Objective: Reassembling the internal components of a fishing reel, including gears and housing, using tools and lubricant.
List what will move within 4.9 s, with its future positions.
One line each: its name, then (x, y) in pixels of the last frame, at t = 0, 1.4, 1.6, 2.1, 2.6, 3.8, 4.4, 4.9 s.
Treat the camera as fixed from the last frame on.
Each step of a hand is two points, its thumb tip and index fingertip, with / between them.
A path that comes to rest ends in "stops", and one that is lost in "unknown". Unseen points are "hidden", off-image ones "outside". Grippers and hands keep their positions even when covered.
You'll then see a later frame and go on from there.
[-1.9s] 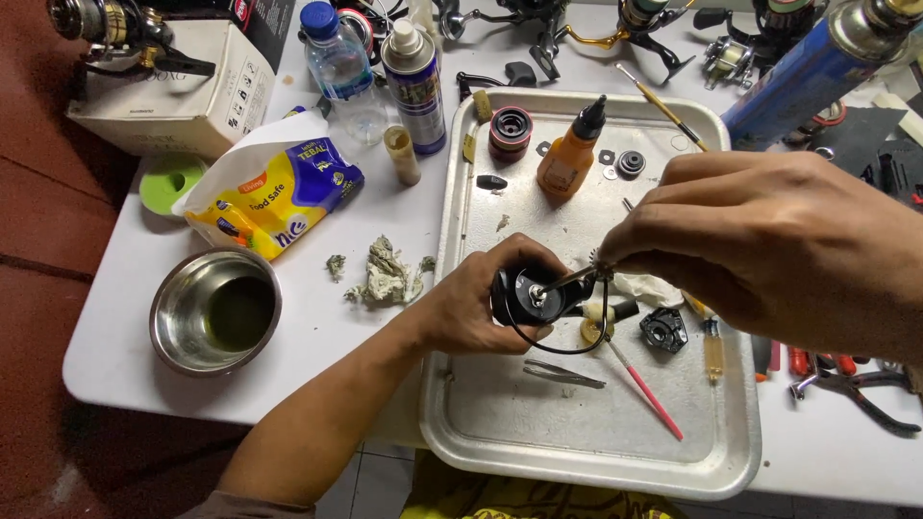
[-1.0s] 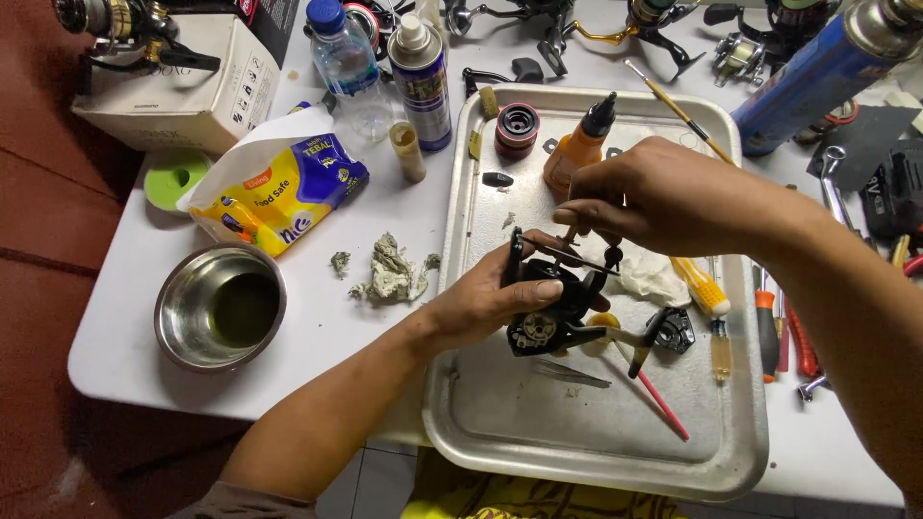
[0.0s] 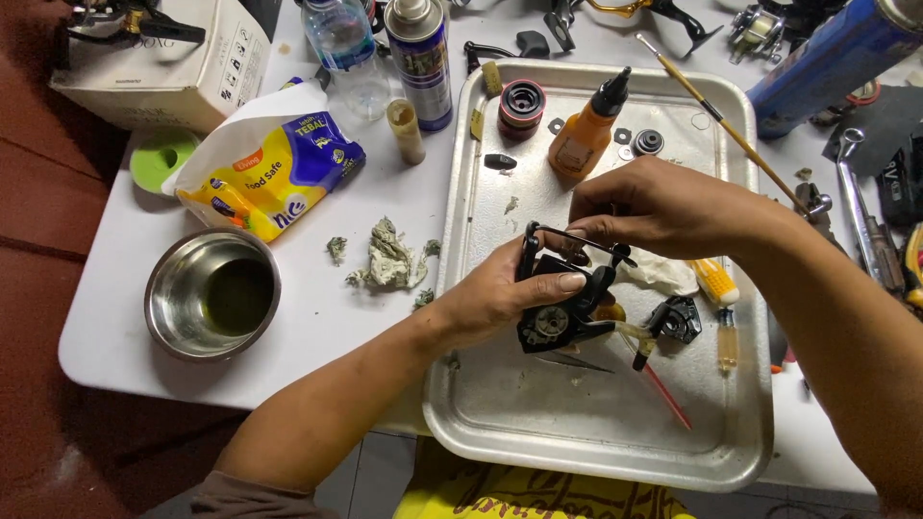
black fishing reel body: (562, 300) (527, 240) (528, 240) (537, 257) (555, 280) (471, 188) (513, 229) (524, 239)
metal reel main shaft: (571, 245) (515, 186) (516, 185) (533, 196) (564, 222) (441, 141) (493, 181) (502, 192)
left hand: (575, 284)/(582, 255) (543, 221)/(558, 200) (546, 220)/(546, 189) (540, 237)/(537, 212) (574, 263)/(601, 245) (457, 154)/(459, 142) (512, 200)/(511, 182) (526, 220)/(527, 199)
right hand: (575, 237)/(588, 246) (537, 296)/(539, 289) (539, 292)/(541, 296) (645, 217)/(656, 223) (580, 179)/(567, 192) (518, 259)/(513, 249) (573, 302)/(560, 285) (558, 295)/(551, 282)

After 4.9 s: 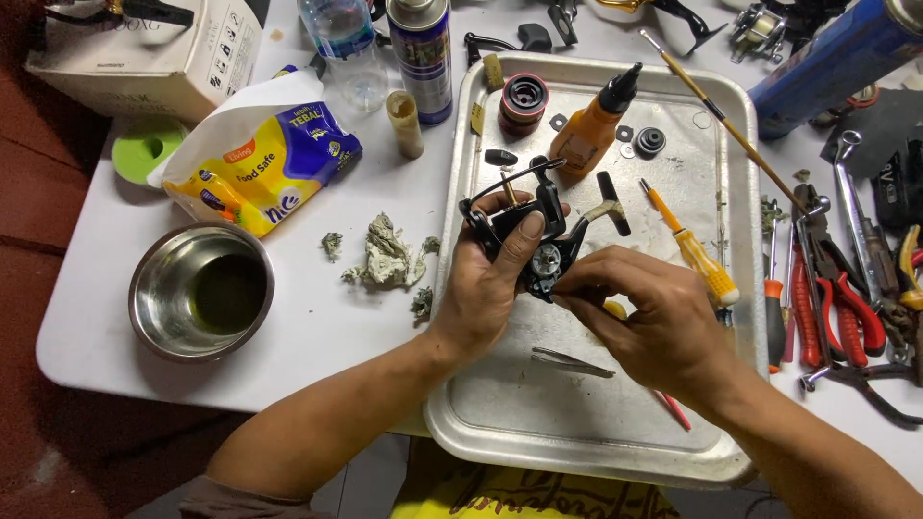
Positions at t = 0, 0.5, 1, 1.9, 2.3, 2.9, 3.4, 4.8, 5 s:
black fishing reel body: (531, 239) (530, 238) (530, 239) (529, 244) (529, 244) (529, 244) (531, 245) (523, 219) (522, 222)
metal reel main shaft: (509, 190) (506, 193) (506, 193) (510, 197) (510, 197) (510, 198) (511, 198) (492, 182) (493, 184)
yellow-orange screwdriver: (694, 252) (694, 252) (694, 252) (694, 252) (694, 252) (694, 252) (694, 252) (693, 243) (745, 229)
left hand: (535, 219)/(533, 197) (530, 216)/(527, 195) (529, 217)/(527, 197) (536, 230)/(532, 201) (542, 235)/(538, 200) (544, 235)/(538, 198) (541, 231)/(538, 201) (544, 238)/(516, 179) (548, 243)/(520, 181)
right hand: (563, 297)/(557, 284) (561, 288)/(547, 280) (563, 292)/(552, 284) (561, 289)/(551, 287) (565, 295)/(560, 287) (571, 295)/(566, 292) (568, 290)/(562, 284) (695, 259)/(713, 249) (743, 256)/(763, 243)

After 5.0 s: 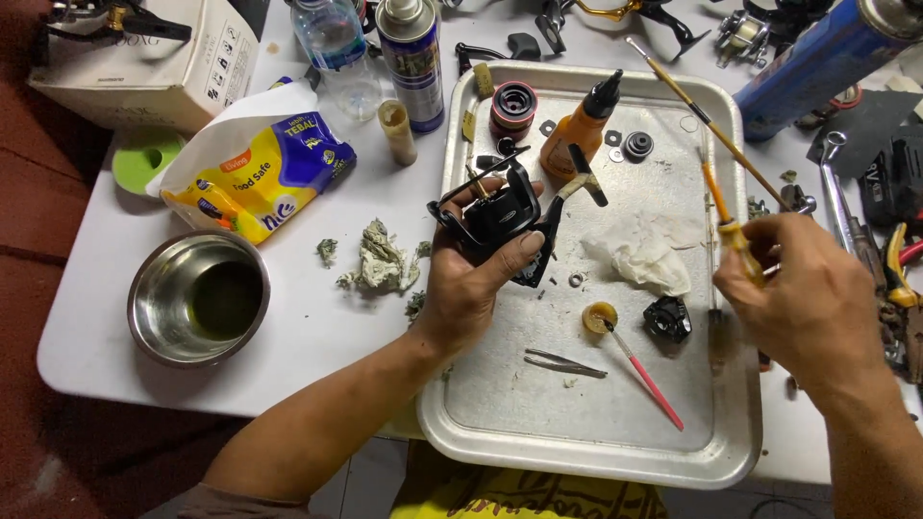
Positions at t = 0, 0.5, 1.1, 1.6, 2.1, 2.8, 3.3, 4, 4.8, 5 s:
black fishing reel body: (508, 223) (519, 219) (525, 229) (530, 232) (533, 239) (531, 238) (528, 235) (534, 227) (529, 227) (521, 225)
metal reel main shaft: (479, 187) (487, 183) (498, 190) (506, 194) (515, 201) (513, 198) (509, 196) (510, 194) (506, 194) (500, 190)
yellow-orange screwdriver: (730, 228) (666, 292) (657, 284) (656, 291) (649, 295) (643, 303) (646, 297) (647, 293) (644, 292) (636, 290)
left hand: (533, 243)/(505, 184) (544, 262)/(545, 196) (542, 271)/(508, 165) (547, 279)/(515, 170) (554, 278)/(527, 178) (550, 274)/(540, 192) (550, 270)/(533, 189) (551, 271)/(535, 188) (547, 268)/(528, 186) (543, 263)/(522, 180)
right hand: (728, 254)/(747, 241) (707, 324)/(686, 285) (698, 304)/(670, 275) (693, 311)/(663, 276) (674, 323)/(668, 275) (661, 341)/(669, 316) (655, 319)/(692, 317) (654, 321)/(700, 304) (649, 319)/(670, 276) (636, 317)/(694, 308)

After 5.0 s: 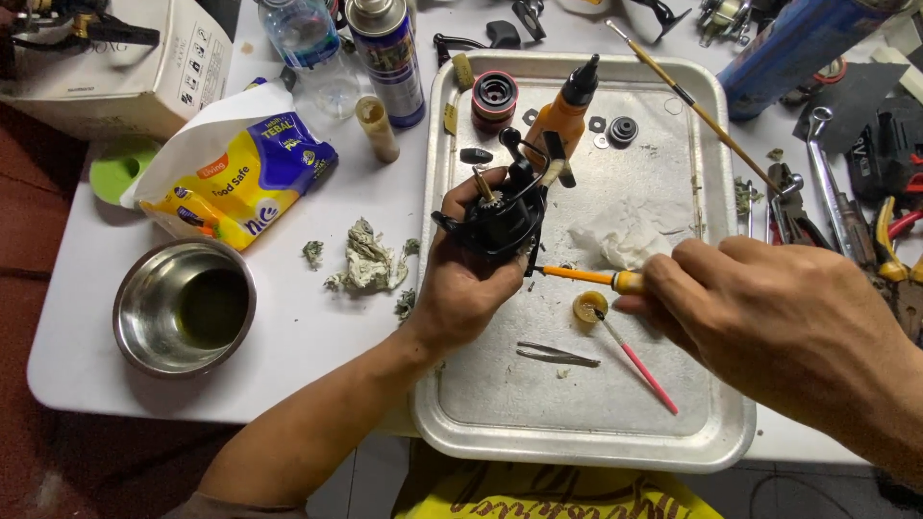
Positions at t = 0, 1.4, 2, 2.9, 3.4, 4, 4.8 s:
black fishing reel body: (505, 221) (506, 222) (503, 222) (491, 210) (490, 213) (532, 243) (526, 239)
metal reel main shaft: (482, 186) (485, 188) (486, 193) (458, 164) (459, 169) (514, 198) (499, 198)
yellow-orange screwdriver: (623, 281) (607, 284) (595, 287) (679, 217) (693, 241) stops
black reel side cover: (655, 312) (655, 312) (655, 312) (655, 312) (681, 311) (565, 295) (547, 270)
left hand: (529, 258)/(503, 175) (530, 260)/(507, 178) (527, 262)/(500, 180) (469, 195)/(486, 163) (463, 196)/(488, 168) (523, 242)/(546, 203) (514, 252)/(533, 197)
right hand: (624, 308)/(682, 296) (660, 290)/(643, 279) (619, 321)/(598, 284) (660, 242)/(674, 218) (657, 329)/(667, 287) (581, 318)/(558, 297) (535, 291)/(561, 249)

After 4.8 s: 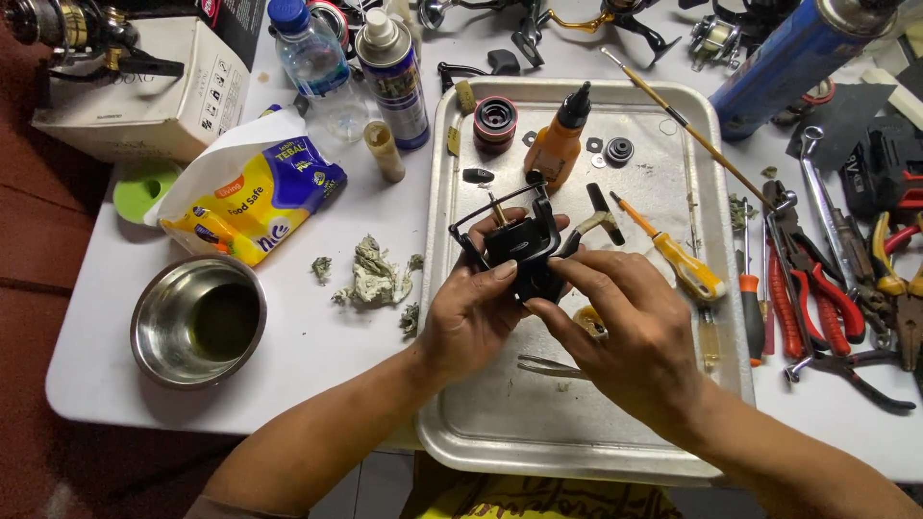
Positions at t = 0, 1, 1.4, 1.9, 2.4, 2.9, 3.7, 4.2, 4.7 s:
black fishing reel body: (524, 252) (530, 252) (517, 241) (497, 228) (500, 230) (502, 236) (509, 244) (473, 216) (477, 220)
metal reel main shaft: (498, 213) (513, 226) (493, 209) (463, 191) (470, 197) (475, 204) (484, 215) (433, 183) (443, 187)
black reel side cover: (539, 280) (560, 275) (548, 306) (548, 306) (548, 306) (548, 306) (548, 306) (548, 306) (564, 271)
small silver ball bearing: (566, 281) (566, 281) (566, 281) (568, 270) (570, 258) (538, 256) (513, 242) (497, 233) (503, 239)
left hand: (511, 265)/(529, 213) (542, 295)/(521, 212) (535, 279)/(511, 203) (498, 264)/(489, 181) (500, 272)/(496, 190) (509, 278)/(500, 194) (517, 290)/(505, 203) (480, 253)/(461, 177) (481, 257)/(468, 182)
right hand: (532, 302)/(556, 262) (560, 307)/(594, 240) (578, 293)/(609, 220) (566, 285)/(581, 279) (573, 274)/(583, 254) (539, 267)/(550, 243) (538, 274)/(554, 249) (536, 335)/(551, 262) (555, 303)/(548, 256)

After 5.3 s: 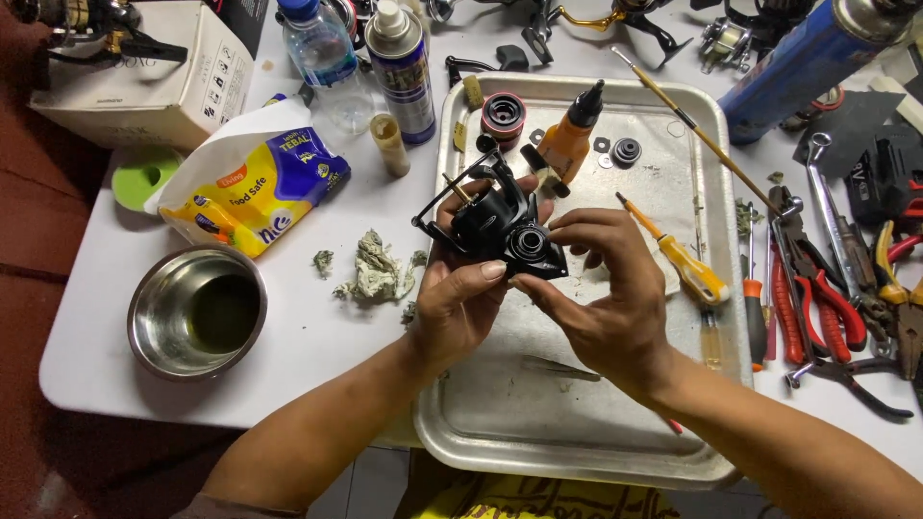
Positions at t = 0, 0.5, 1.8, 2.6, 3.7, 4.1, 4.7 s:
black fishing reel body: (493, 223) (502, 235) (511, 231) (506, 216) (525, 235) (527, 245) (532, 251)
metal reel main shaft: (459, 190) (471, 200) (484, 202) (478, 182) (498, 194) (509, 208) (516, 220)
black reel side cover: (534, 249) (541, 256) (541, 258) (535, 239) (556, 260) hidden hidden
left hand: (496, 270)/(489, 184) (523, 280)/(504, 194) (545, 267)/(508, 202) (557, 261)/(524, 191) (559, 284)/(530, 208) (566, 291)/(528, 215) (573, 303)/(533, 219)
right hand: (517, 279)/(557, 235) (529, 271)/(554, 243) (548, 270)/(554, 273) (562, 264)/(571, 250) (587, 239)/(567, 245) (586, 248)/(577, 257) (588, 254)/(580, 243)

